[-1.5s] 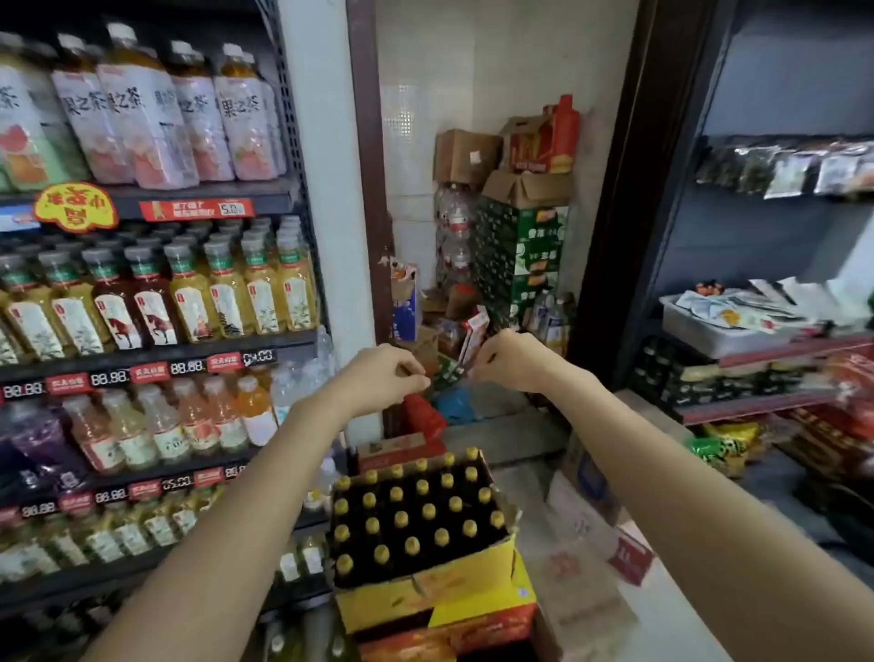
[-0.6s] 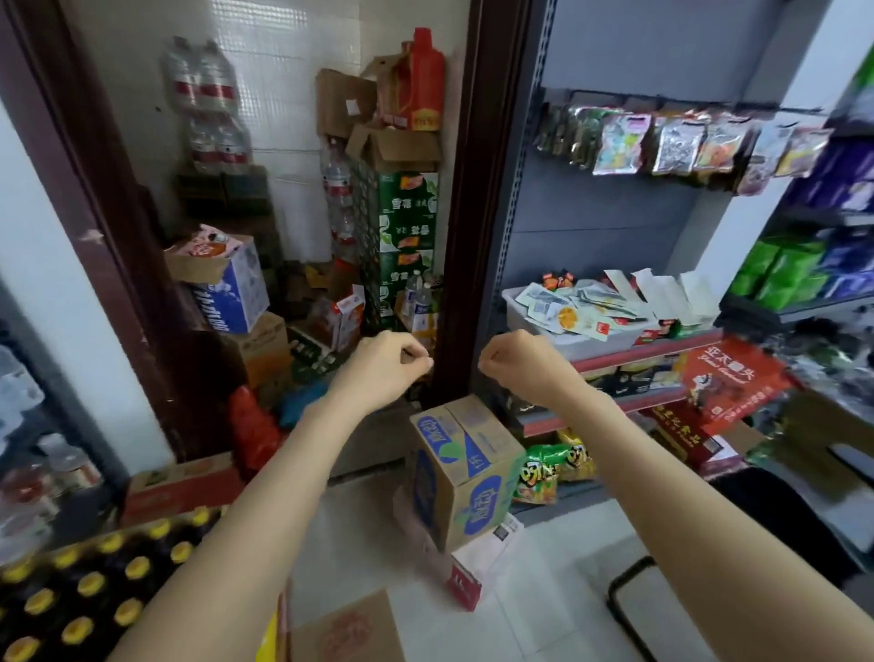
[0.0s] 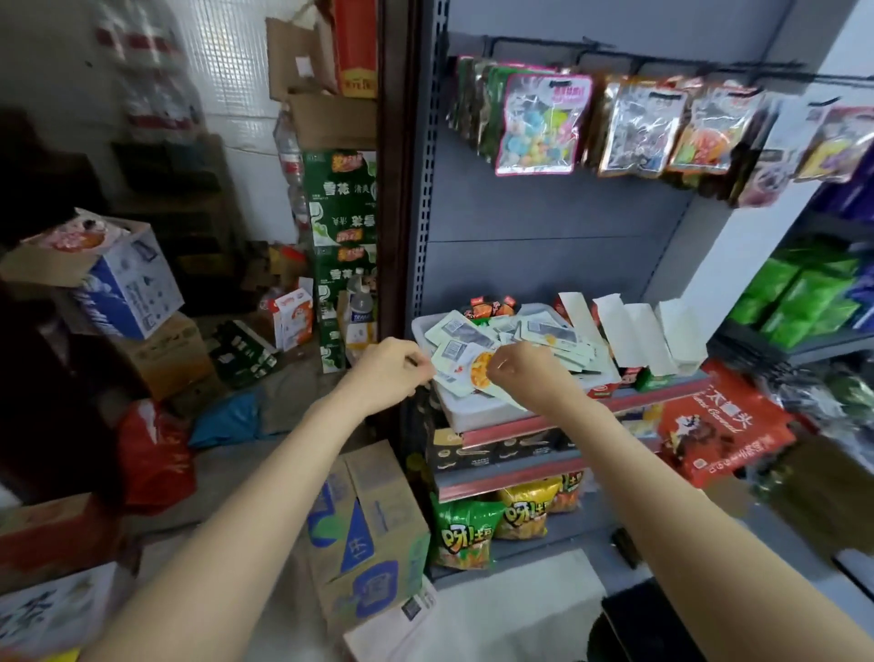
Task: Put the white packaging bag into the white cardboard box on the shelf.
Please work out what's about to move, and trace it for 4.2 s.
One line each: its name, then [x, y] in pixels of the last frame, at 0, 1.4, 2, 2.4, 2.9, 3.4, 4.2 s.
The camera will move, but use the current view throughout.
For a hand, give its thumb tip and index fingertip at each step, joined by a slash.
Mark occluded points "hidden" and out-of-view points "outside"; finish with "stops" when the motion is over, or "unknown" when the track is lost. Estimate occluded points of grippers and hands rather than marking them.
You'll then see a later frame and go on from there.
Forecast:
white enoki mushroom snack pouch: hidden [487, 342] [585, 298] [661, 293] [689, 286] [676, 306] [677, 320]
left hand: [432, 365]/[433, 372] [499, 323]/[476, 315] [581, 294]/[570, 271] [658, 289]/[643, 255] [665, 300]/[661, 295] [656, 304]/[654, 307] [668, 308]/[674, 305]
right hand: [490, 369]/[486, 370] [529, 314]/[531, 343] [596, 293]/[595, 282] [673, 291]/[683, 254] [713, 277]/[719, 262] [699, 287]/[703, 283] [692, 302]/[691, 298]

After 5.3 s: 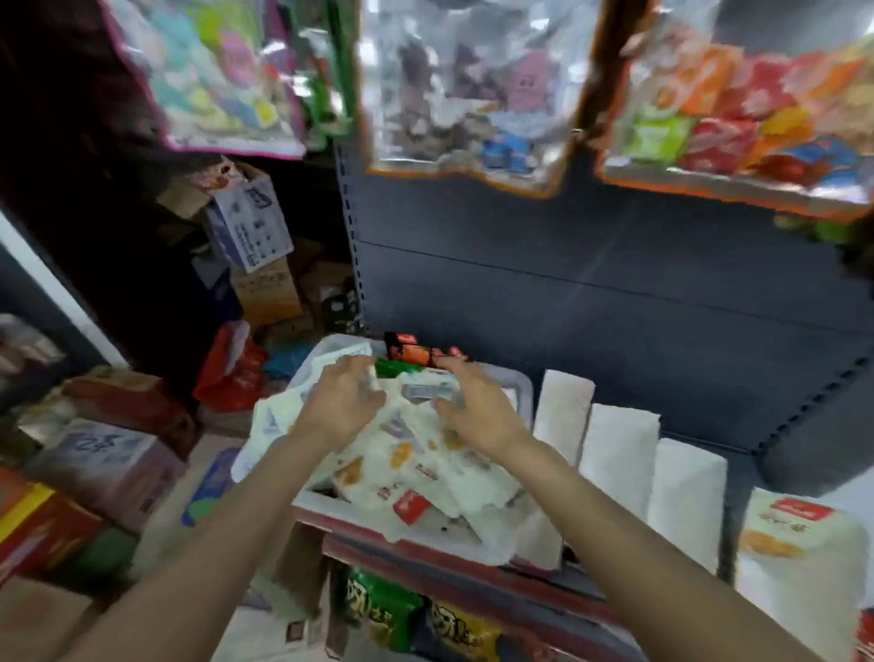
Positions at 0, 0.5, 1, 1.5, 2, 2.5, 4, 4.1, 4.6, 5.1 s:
white enoki mushroom snack pouch: [307, 416] [307, 416] [307, 425] [302, 406] [328, 353] [491, 387] [804, 529] [797, 537] [774, 536] [760, 525]
left hand: [387, 388]/[374, 367] [299, 467]/[307, 379] [283, 424]/[299, 385] [260, 451]/[293, 384] [295, 362]/[306, 358] [474, 380]/[471, 314] [791, 496]/[797, 456] [785, 504]/[796, 461] [778, 491]/[777, 466] [786, 492]/[790, 476]
right hand: [434, 392]/[437, 352] [320, 408]/[332, 377] [307, 440]/[342, 390] [315, 394]/[318, 377] [335, 346]/[336, 346] [509, 381]/[535, 338] [864, 517]/outside [859, 523]/outside [835, 523]/[845, 509] [833, 522]/[820, 510]

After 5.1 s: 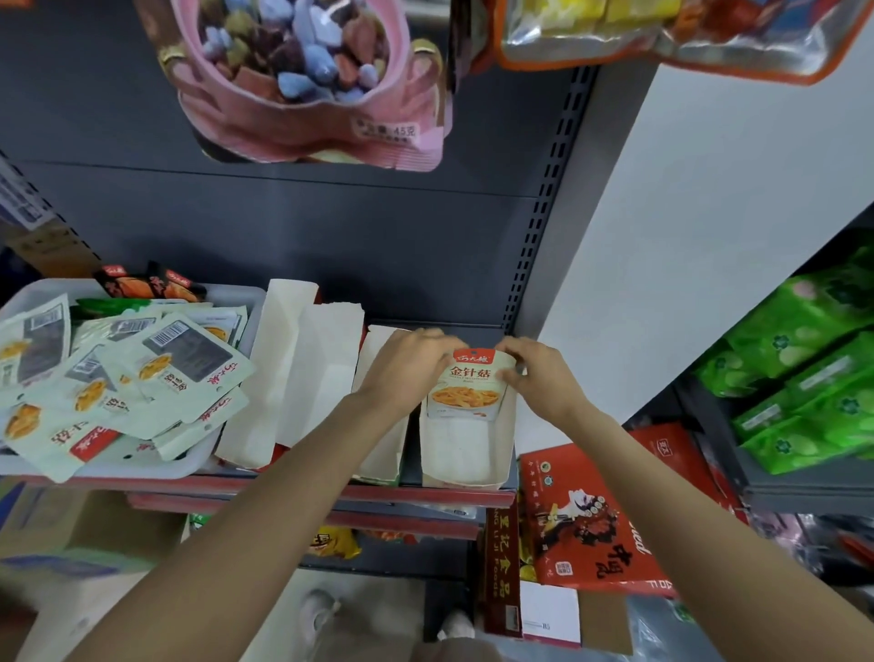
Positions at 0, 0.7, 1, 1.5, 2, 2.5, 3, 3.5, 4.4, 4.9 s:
white enoki mushroom snack pouch: [467, 385] [492, 389] stops
white enoki mushroom snack pouch: outside outside outside outside outside outside outside [235, 315] [472, 350] [472, 363]
left hand: [452, 351]/[466, 337] [325, 337]/[332, 311] [122, 346]/[129, 327] outside outside outside outside [182, 324]/[178, 259] [423, 333]/[420, 334] [440, 356]/[436, 330]
right hand: [498, 368]/[491, 361] [382, 337]/[370, 323] [201, 343]/[198, 332] outside/[11, 321] outside outside outside [230, 308]/[224, 285] [492, 345]/[497, 333] [479, 362]/[510, 313]

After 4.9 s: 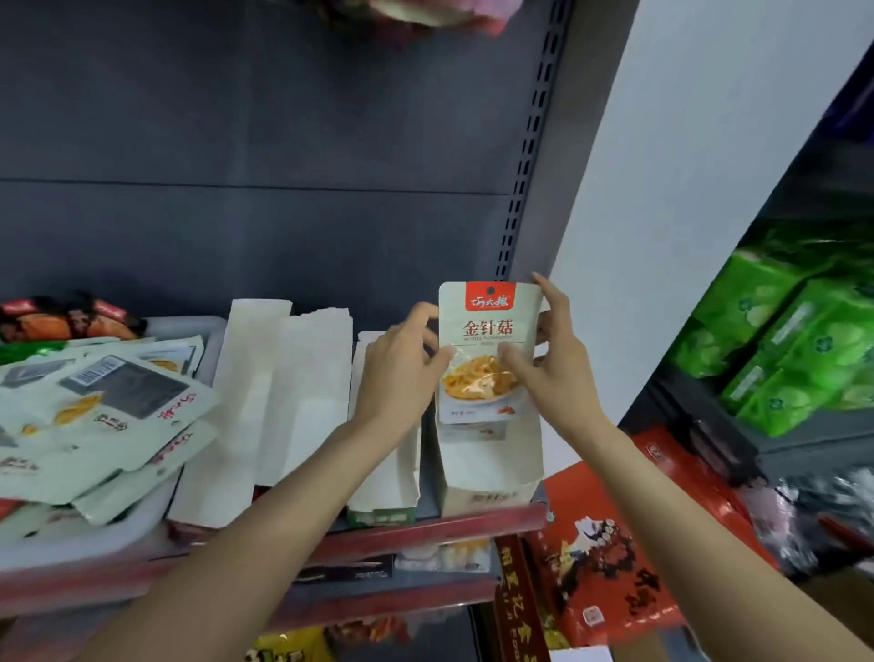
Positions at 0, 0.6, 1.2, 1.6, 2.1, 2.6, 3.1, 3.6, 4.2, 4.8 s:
white enoki mushroom snack pouch: [485, 352] [487, 424] [477, 407] [485, 411] [477, 442] stops
white enoki mushroom snack pouch: [109, 400] [109, 400] [109, 400] [109, 400] [109, 400] [117, 419] [79, 430] [66, 412] [496, 428] [512, 433]
left hand: [455, 342]/[446, 315] [455, 382]/[444, 391] [449, 355]/[447, 342] [470, 369]/[480, 328] [267, 403]/[274, 377] [131, 474]/[116, 415] outside/[14, 460] [61, 392]/outside [460, 384]/[435, 339] [477, 388]/[464, 300]
right hand: [499, 341]/[530, 276] [529, 372]/[530, 365] [508, 352]/[514, 341] [500, 369]/[503, 349] [342, 404]/[330, 371] [182, 446]/[136, 410] [146, 410]/[141, 387] [151, 355]/[142, 345] [517, 372]/[536, 331] [522, 372]/[542, 314]

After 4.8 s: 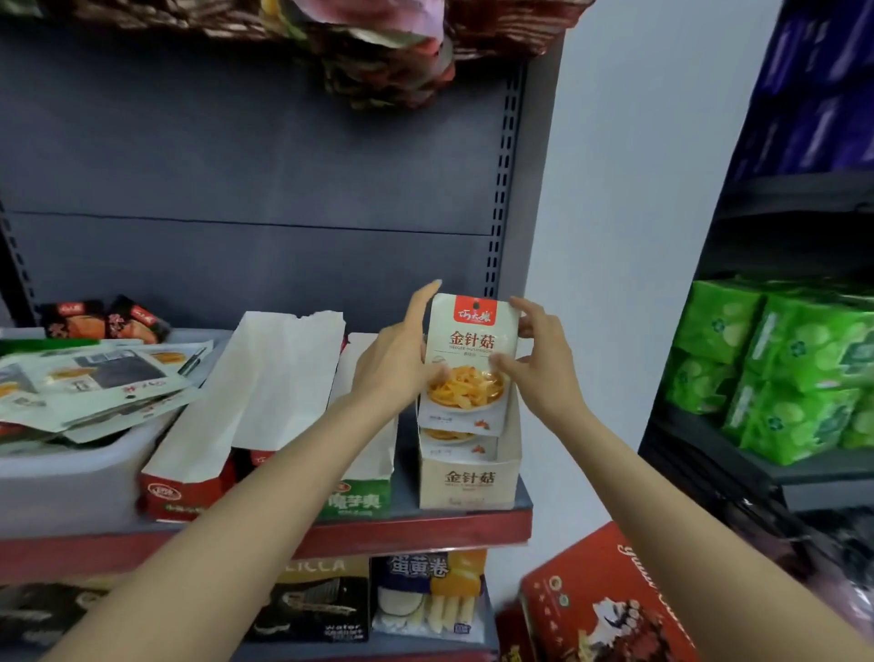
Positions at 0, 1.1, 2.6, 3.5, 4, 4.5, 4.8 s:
white enoki mushroom snack pouch: [468, 366] [395, 433] [395, 433] hidden hidden hidden hidden
white enoki mushroom snack pouch: [102, 377] hidden [423, 354] [464, 398] [446, 407] stops
left hand: [451, 367]/[435, 280] [167, 366]/[159, 340] [393, 364]/[384, 277] [436, 360]/[427, 340] [396, 345]/[398, 325] [128, 409]/[125, 362] [85, 415]/[92, 402]
right hand: [494, 355]/[507, 299] [226, 373]/[225, 341] [449, 331]/[472, 267] [480, 366]/[479, 330] [433, 359]/[427, 334] [186, 391]/[180, 353] [140, 409]/[126, 368]

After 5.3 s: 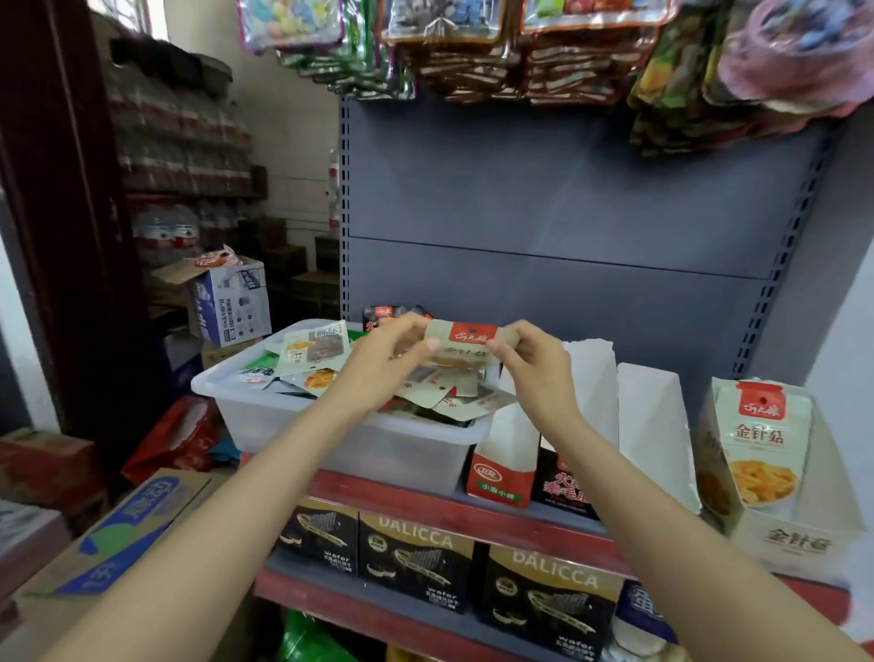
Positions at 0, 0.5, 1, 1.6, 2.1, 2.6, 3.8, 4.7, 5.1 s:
white enoki mushroom snack pouch: [464, 351] [592, 329] [816, 387] [784, 430] [785, 449] [789, 467] [789, 467] [789, 467] hidden
white enoki mushroom snack pouch: hidden [375, 368] [375, 368] [375, 368] [375, 368] [375, 368] [512, 333] [766, 408] [734, 448]
left hand: [437, 340]/[446, 339] [557, 348]/[562, 313] [777, 389]/[780, 302] [744, 413]/[734, 355] [746, 412]/[737, 367] [502, 363]/[495, 343] [480, 344]/[477, 298] [771, 419]/[769, 330] [760, 442]/[746, 363]
right hand: [491, 339]/[498, 357] [622, 328]/[647, 297] [842, 374]/[862, 351] [801, 418]/[821, 418] [790, 439]/[803, 379] [569, 396]/[558, 360] [558, 318]/[553, 319] [821, 386]/[858, 339] [785, 431]/[789, 386]

